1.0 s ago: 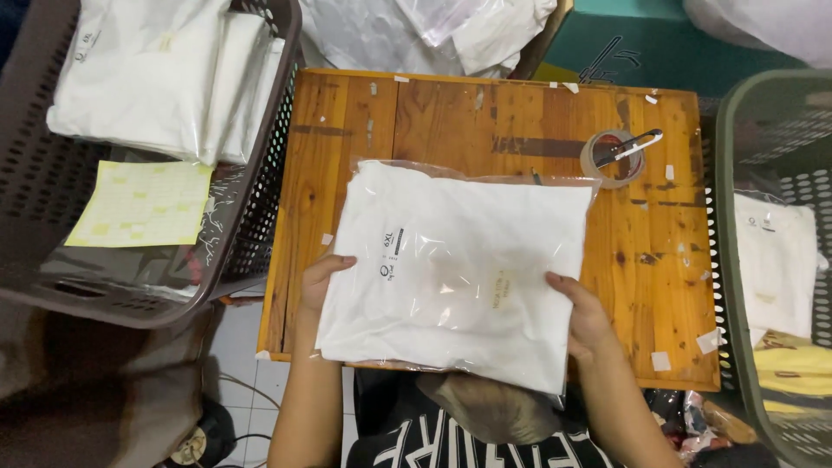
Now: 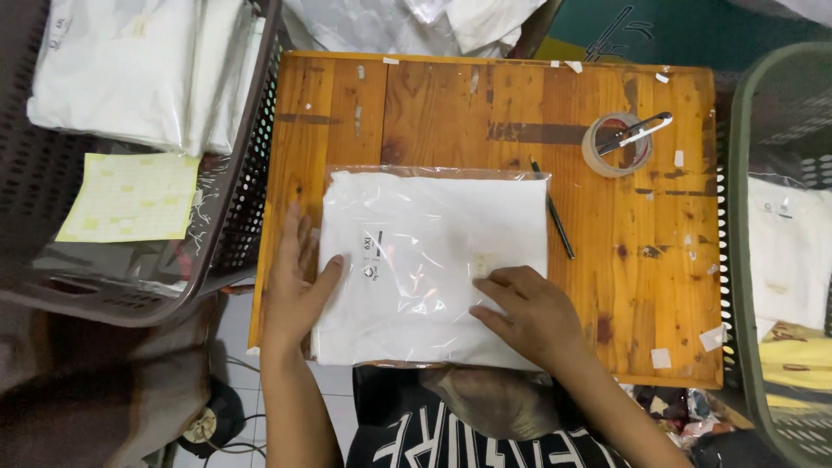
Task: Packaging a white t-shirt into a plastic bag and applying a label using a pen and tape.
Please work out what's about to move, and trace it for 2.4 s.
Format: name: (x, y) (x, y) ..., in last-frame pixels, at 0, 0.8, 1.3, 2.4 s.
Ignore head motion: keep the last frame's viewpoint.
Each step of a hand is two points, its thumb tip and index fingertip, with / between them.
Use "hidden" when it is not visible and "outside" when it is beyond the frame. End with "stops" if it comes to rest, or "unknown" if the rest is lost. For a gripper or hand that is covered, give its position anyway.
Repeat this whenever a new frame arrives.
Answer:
left hand: (342, 262)/(297, 204) (458, 318)/(461, 319) (453, 323)/(458, 321) (447, 316)/(455, 302)
right hand: (479, 303)/(480, 283) (471, 298)/(471, 295) (466, 299)/(471, 286) (466, 286)/(470, 251)

